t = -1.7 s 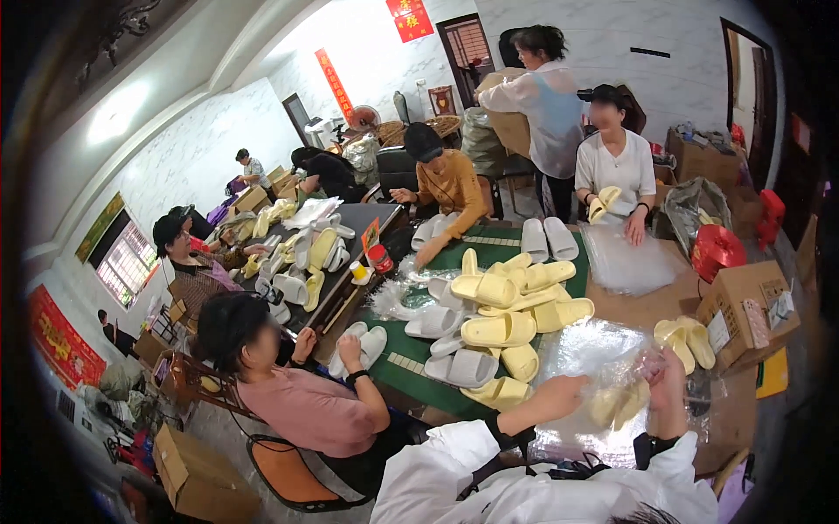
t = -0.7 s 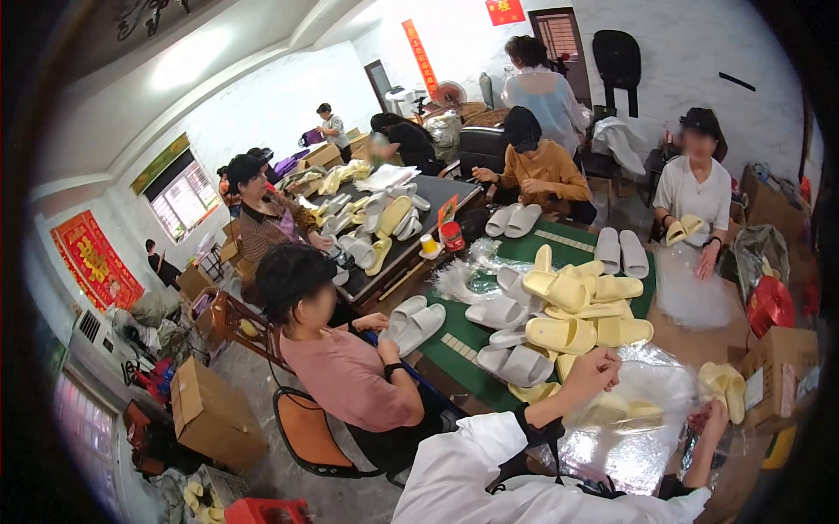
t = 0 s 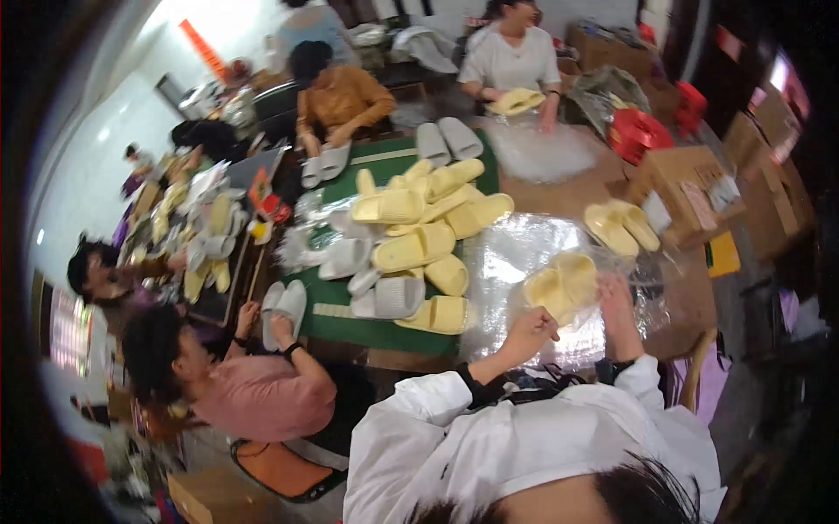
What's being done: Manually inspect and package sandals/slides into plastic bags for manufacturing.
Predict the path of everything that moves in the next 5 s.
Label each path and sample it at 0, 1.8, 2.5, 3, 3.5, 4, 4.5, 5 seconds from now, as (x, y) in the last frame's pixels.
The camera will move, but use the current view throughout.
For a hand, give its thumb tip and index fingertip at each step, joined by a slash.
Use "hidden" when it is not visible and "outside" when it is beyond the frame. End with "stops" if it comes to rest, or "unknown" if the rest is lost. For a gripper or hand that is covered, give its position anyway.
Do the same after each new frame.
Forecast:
bagged pair of yellow slides: (561, 286) (585, 293) (625, 227) (655, 240) (632, 239) stops
left hand: (555, 328)/(553, 328) (554, 347)/(554, 343) (500, 366)/(507, 355) (508, 367)/(515, 353) (488, 372)/(495, 357) (493, 361)/(499, 353) (560, 321)/(565, 322) (589, 319)/(594, 320)
right hand: (614, 283)/(616, 271) (591, 324)/(586, 317) (621, 276)/(625, 250) (651, 271)/(650, 266) (605, 322)/(596, 319) (542, 331)/(541, 330) (530, 251)/(532, 238) (529, 242)/(525, 236)

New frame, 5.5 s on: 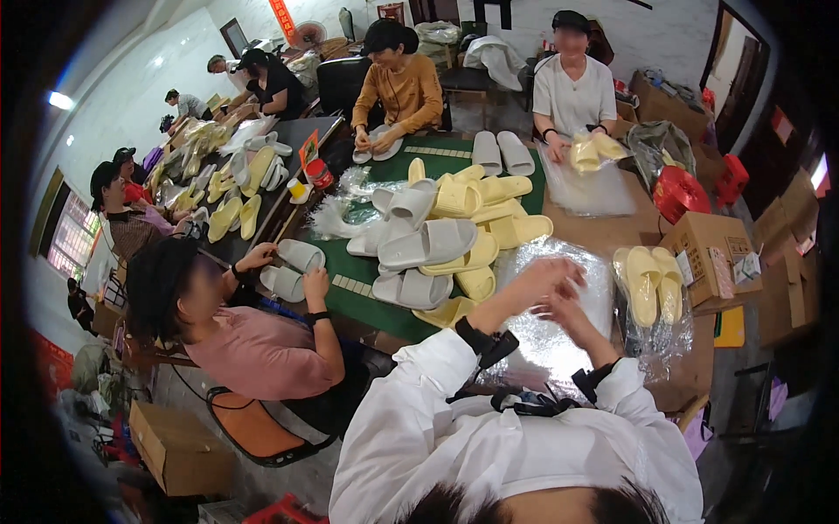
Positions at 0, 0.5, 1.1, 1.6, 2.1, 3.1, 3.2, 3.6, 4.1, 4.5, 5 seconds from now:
pair of gray slides: (422, 236) (422, 236) (423, 231) (427, 219) (431, 211) (560, 295) (567, 307) (576, 315) (573, 334) (566, 331) (564, 329)
left hand: (574, 274)/(582, 274) (534, 258)/(539, 254) (443, 239)/(419, 223) (438, 216)/(409, 218) (420, 232)/(425, 215) (536, 294)/(540, 294) (544, 305)/(548, 308) (561, 327)/(563, 331) (511, 387)/(516, 377) (519, 378)/(521, 372) (512, 378)/(518, 369)
right hand: (553, 294)/(539, 289) (490, 334)/(478, 329) (525, 336)/(527, 329) (539, 352)/(539, 346) (540, 363)/(541, 356) (545, 342)/(570, 318) (556, 351)/(580, 329) (585, 338)/(601, 325) (596, 324)/(607, 312) (570, 340)/(574, 333) (558, 340)/(565, 327)

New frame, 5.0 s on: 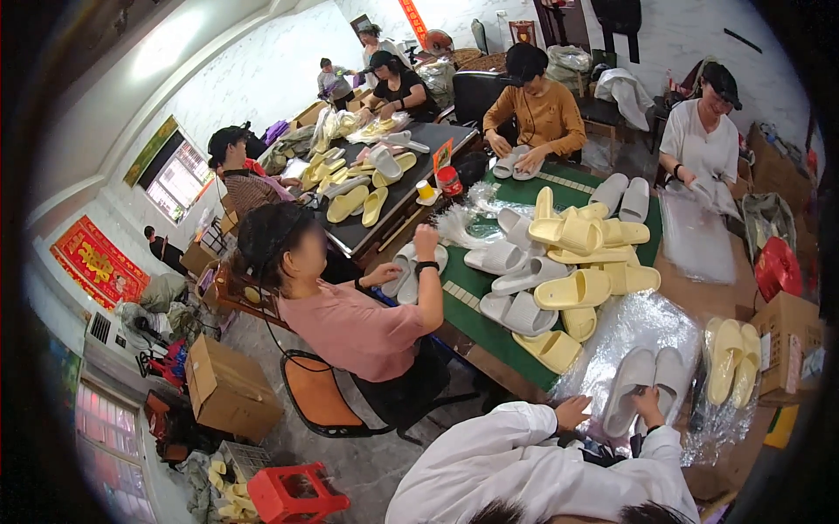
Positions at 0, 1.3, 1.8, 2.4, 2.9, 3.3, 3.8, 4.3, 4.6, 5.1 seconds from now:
pair of gray slides: (644, 389) (636, 437) (655, 424) (668, 376) (669, 370) (668, 369) (638, 372) (660, 376) (669, 380) (670, 395)
clear plastic bag: (627, 351) (639, 366) (645, 361) (670, 343) (667, 343) (652, 365) (637, 366) (653, 374) (663, 379) (662, 394)
left hand: (580, 424)/(588, 417) (612, 387)/(637, 379) (616, 410)/(643, 404) (617, 416)/(642, 414) (616, 392)/(637, 370) (596, 409)/(627, 386) (594, 405)/(610, 380) (628, 403)/(644, 387) (654, 384)/(667, 365) (642, 433)/(659, 423)
right hand: (633, 398)/(644, 388) (633, 459)/(629, 446) (632, 434)/(637, 432) (635, 402)/(644, 399) (641, 388)/(654, 385) (645, 374)/(659, 370) (635, 421)/(650, 408) (666, 415)/(691, 403) (695, 412)/(712, 422) (673, 396)/(647, 403)

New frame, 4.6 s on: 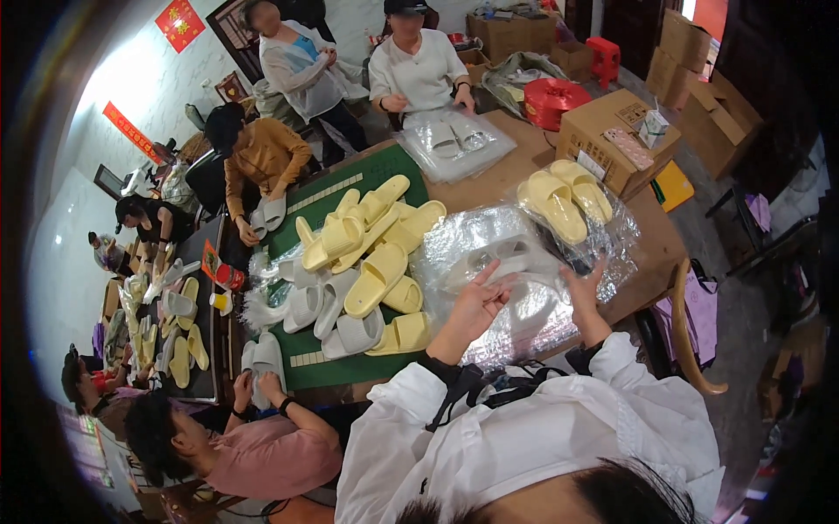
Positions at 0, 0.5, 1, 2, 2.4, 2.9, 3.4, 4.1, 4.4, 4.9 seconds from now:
pair of gray slides: (509, 272) (521, 282) (504, 271) (564, 188) (562, 189) (554, 173) (522, 165) stops
clear plastic bag: (509, 272) (521, 282) (507, 269) (566, 196) (564, 197) (556, 177) (522, 167) stops
pair of yellow slides: (391, 259) (391, 259) (391, 259) (391, 259) (391, 259) (391, 259) (391, 259) (380, 266) (384, 258) (348, 243)
left hand: (499, 288)/(497, 262) (531, 327)/(541, 305) (528, 333)/(539, 316) (509, 346)/(521, 333) (509, 347)/(521, 335) (509, 343)/(520, 332) (477, 339)/(486, 327) (391, 260)/(361, 260) (362, 252)/(343, 256) (357, 241)/(354, 240)
right hand: (565, 266)/(592, 254) (531, 275)/(515, 300) (525, 288)/(521, 290) (590, 221)/(590, 221) (606, 226)/(594, 229) (567, 185)/(565, 180) (547, 188)/(539, 184) (543, 304)/(538, 305) (550, 320)/(545, 321) (554, 329)/(550, 331)

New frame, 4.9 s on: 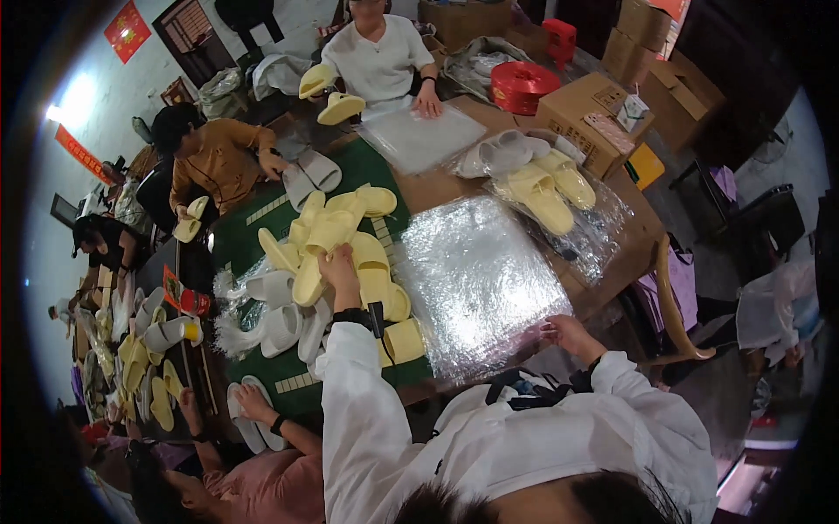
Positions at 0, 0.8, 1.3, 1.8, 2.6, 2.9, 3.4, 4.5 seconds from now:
pair of yellow slides: (328, 252) (523, 272) (503, 278) (501, 270) (553, 300) (573, 316) (562, 333) (545, 299)
clear plastic bag: hidden hidden hidden (482, 277) (482, 277) (490, 271) (493, 270) (504, 272)
left hand: (336, 247)/(331, 246) (474, 265)/(487, 264) (504, 337)/(501, 318) (481, 358)/(487, 341) (474, 347)/(478, 328) (487, 334)/(471, 309) (471, 303)/(469, 298) (511, 322)/(518, 296)
right hand: (551, 318)/(547, 321) (531, 278)/(528, 274) (524, 271)/(533, 261) (496, 286)/(496, 279) (555, 302)/(543, 291) (573, 322)/(559, 314) (554, 337)/(540, 333) (527, 318)/(522, 307)

